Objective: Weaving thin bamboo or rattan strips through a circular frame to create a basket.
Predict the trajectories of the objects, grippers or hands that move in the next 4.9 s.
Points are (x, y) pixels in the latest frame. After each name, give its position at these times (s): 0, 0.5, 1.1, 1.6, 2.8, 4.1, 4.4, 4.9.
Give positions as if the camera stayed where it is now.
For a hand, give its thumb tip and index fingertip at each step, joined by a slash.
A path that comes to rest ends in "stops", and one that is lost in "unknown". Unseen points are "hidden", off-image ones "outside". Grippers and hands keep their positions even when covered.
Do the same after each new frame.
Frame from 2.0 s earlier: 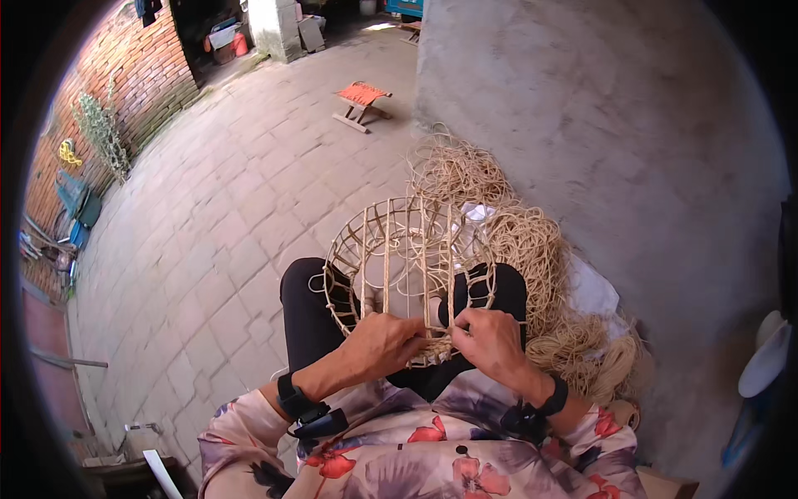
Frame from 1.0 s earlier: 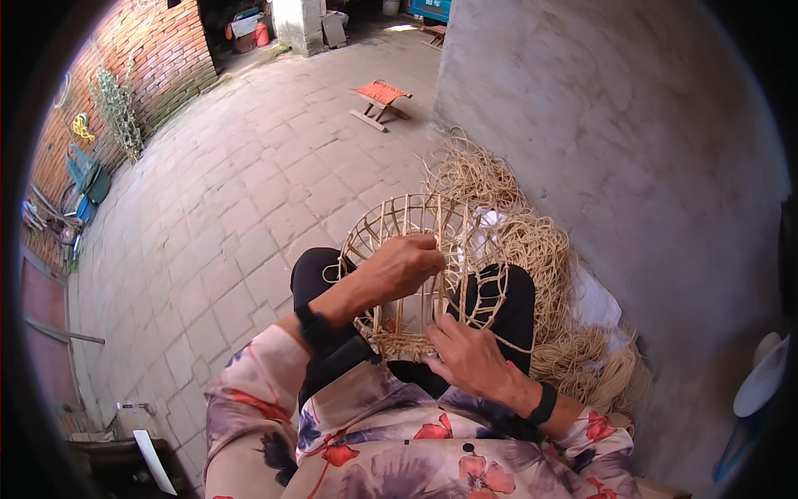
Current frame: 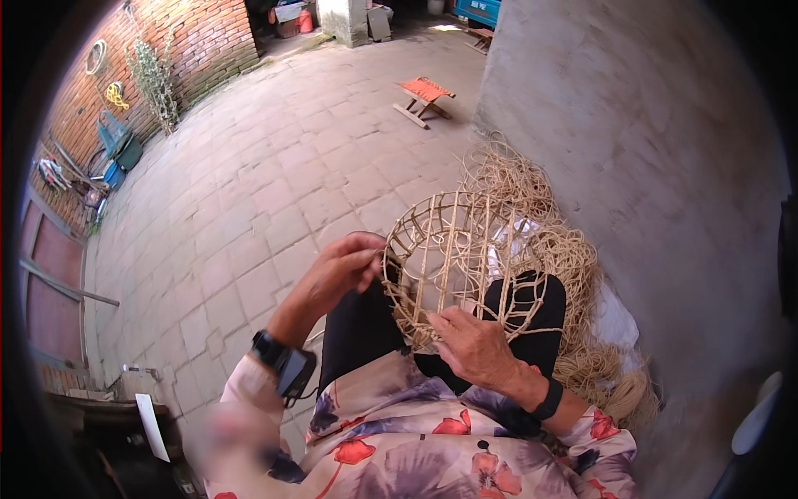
long thin rattan weaving strand: (418, 277) (420, 253) (306, 335) (307, 332) (326, 315) (302, 329) (311, 337) (375, 315)
left hand: (373, 249)/(384, 244) (417, 236)/(420, 205) (397, 327)/(407, 328) (390, 317)/(398, 320) (266, 287)/(256, 294) (196, 313)/(205, 287) (398, 340)/(392, 330) (360, 329)/(367, 306)
right hand: (441, 347)/(435, 316) (432, 339)/(430, 321) (431, 346)/(428, 324) (433, 347)/(430, 325) (432, 342)/(432, 324) (431, 340)/(435, 325) (433, 333)/(433, 323) (436, 324)/(436, 322)

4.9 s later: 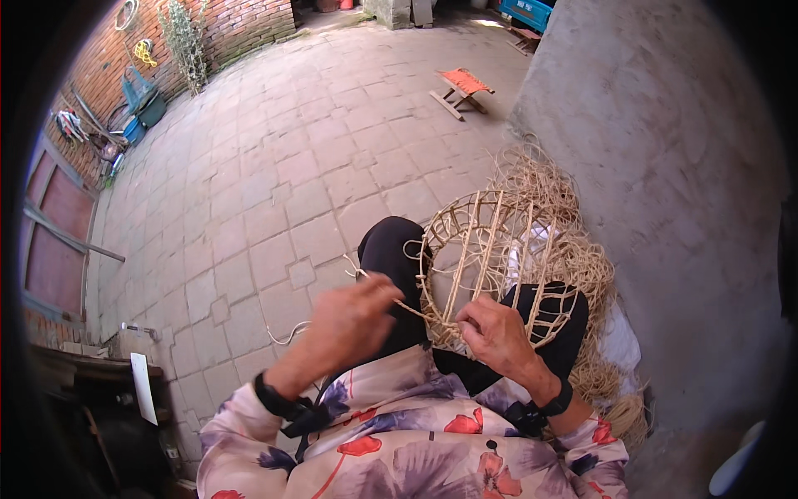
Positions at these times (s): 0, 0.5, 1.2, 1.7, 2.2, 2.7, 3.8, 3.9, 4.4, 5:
long thin rattan weaving strand: (405, 307) (370, 275) (403, 262) (400, 266) (397, 261) (392, 264) (388, 281) (390, 279) (284, 328) (397, 249)
left hand: (388, 320)/(399, 297) (422, 315)/(413, 312) (433, 322)/(438, 314) (434, 322)/(443, 313) (435, 322)/(437, 315) (423, 329)/(425, 318) (427, 329)/(423, 328) (421, 334)/(417, 329) (154, 310)/(156, 304) (409, 359)/(410, 338)
right hand: (465, 324)/(464, 322) (466, 321)/(463, 317) (468, 289)/(474, 295) (451, 270)/(462, 270) (456, 319)/(457, 313) (451, 325)/(450, 316) (458, 314)/(447, 310) (448, 322)/(439, 314) (413, 345)/(421, 340) (448, 278)/(445, 290)

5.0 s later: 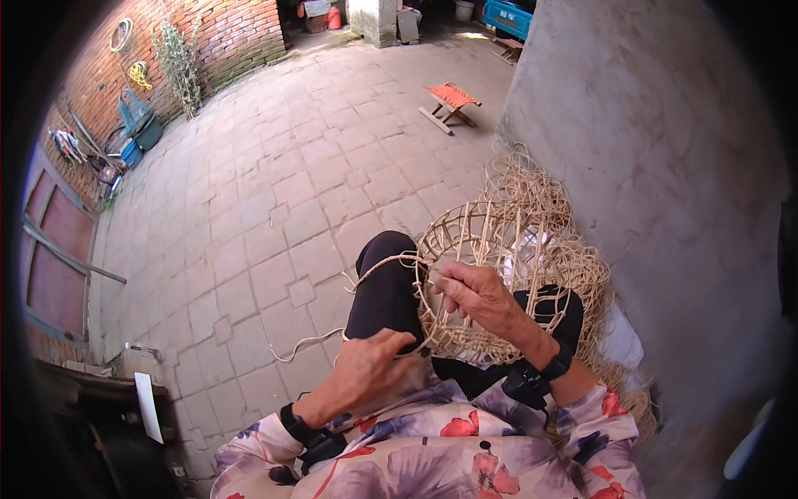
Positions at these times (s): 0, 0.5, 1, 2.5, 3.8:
long thin rattan weaving strand: (393, 258) (398, 229) (470, 320) (425, 278) (465, 287)
left hand: (410, 364)/(409, 343) (213, 279)/(214, 277) (437, 322)/(438, 317) (435, 347)/(446, 331) (486, 353)/(478, 333)
right hand: (441, 283)/(439, 295) (457, 251)/(450, 265) (529, 303)/(520, 317) (480, 303)/(471, 288) (492, 301)/(491, 287)

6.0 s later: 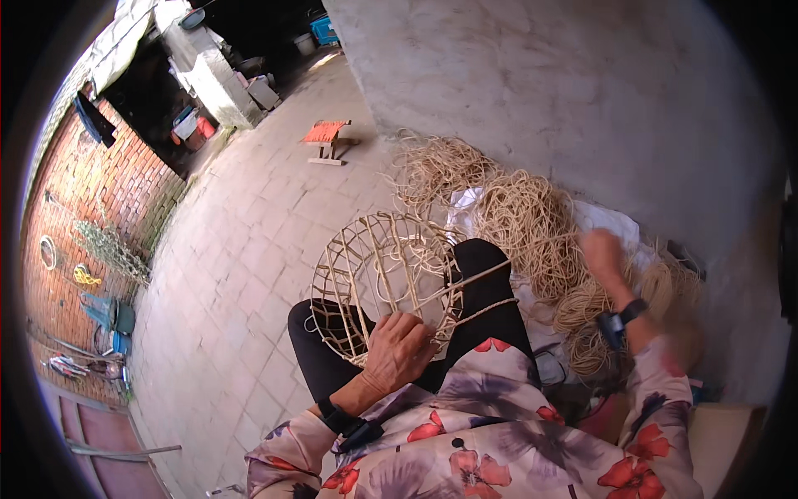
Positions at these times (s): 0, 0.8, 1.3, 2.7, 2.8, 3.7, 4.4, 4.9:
long thin rattan weaving strand: (480, 274) (459, 313) (460, 284) (498, 305) (512, 295) (478, 296) (493, 310) (484, 314)
left hand: (432, 342)/(431, 334) (435, 345)/(435, 330) (434, 342)/(435, 332) (430, 331)/(422, 331) (431, 330)/(422, 332) (438, 335)/(433, 329) (440, 334)/(442, 325) (438, 322)/(432, 318)
right hand: (580, 249)/(584, 251) (468, 315)/(471, 310) (461, 318)/(457, 312) (550, 279)/(553, 284) (576, 262)/(581, 266) (499, 326)/(505, 319) (548, 299)/(555, 297) (641, 203)/(640, 203)

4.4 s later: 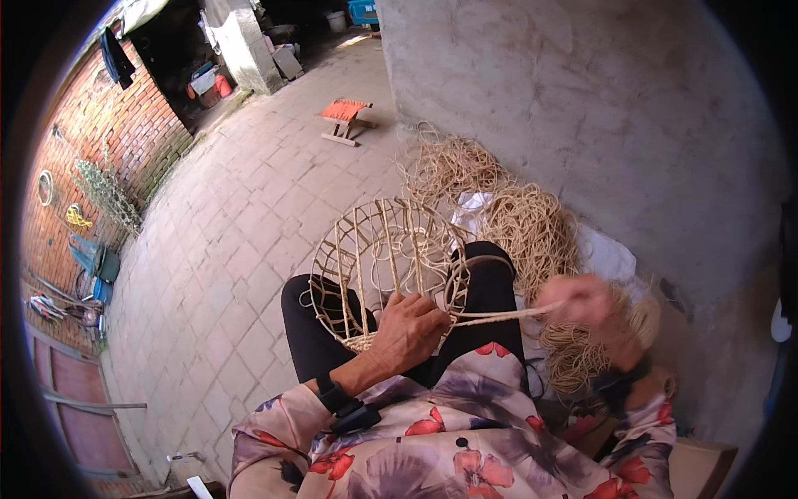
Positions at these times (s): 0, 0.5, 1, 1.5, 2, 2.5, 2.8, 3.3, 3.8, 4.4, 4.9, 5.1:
long thin rattan weaving strand: (501, 316) (487, 318) (455, 320) (475, 331) (463, 280) (473, 298) (464, 299) (402, 302) (422, 275) (373, 307) (371, 285) (373, 295)
left hand: (440, 331)/(444, 323) (440, 319)/(435, 314) (424, 312)/(417, 310) (421, 318)/(415, 315) (430, 300)/(424, 299) (435, 313)/(447, 285) (429, 318)/(436, 303) (359, 303)/(371, 303) (410, 271)/(407, 270) (342, 322)/(351, 309) (361, 275)/(364, 269) (367, 284)/(370, 281)
right hand: (557, 314)/(562, 313) (649, 239)/(648, 239) (479, 321)/(471, 314) (514, 333)/(504, 318) (465, 340)/(447, 318) (454, 338)/(451, 325) (454, 340)/(450, 324) (427, 350)/(416, 330) (417, 355)/(414, 333) (414, 356)/(411, 332) (391, 364)/(372, 337) (386, 358)/(378, 337)

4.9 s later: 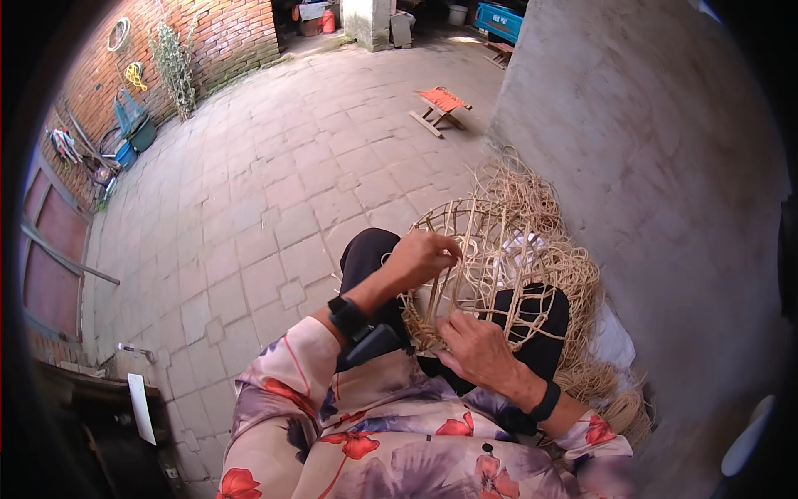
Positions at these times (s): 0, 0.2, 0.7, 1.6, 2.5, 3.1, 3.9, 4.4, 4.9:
long thin rattan weaving strand: (454, 274) (445, 285) (439, 279) (329, 301) (304, 313) (310, 317) (314, 318) stops
left hand: (451, 262)/(453, 258) (445, 272)/(447, 270) (421, 285)/(430, 273) (412, 307)/(406, 307) (433, 322)/(435, 313) (419, 324)/(417, 317) (427, 315)/(417, 315) (421, 311)/(415, 306) (412, 275)/(409, 270)
right hand: (442, 355)/(440, 324) (440, 348)/(442, 325) (446, 347)/(444, 323) (488, 288)/(484, 281) (495, 288)/(490, 282) (459, 337)/(469, 318) (451, 303)/(445, 293) (439, 309)/(431, 296) (430, 314)/(434, 306)

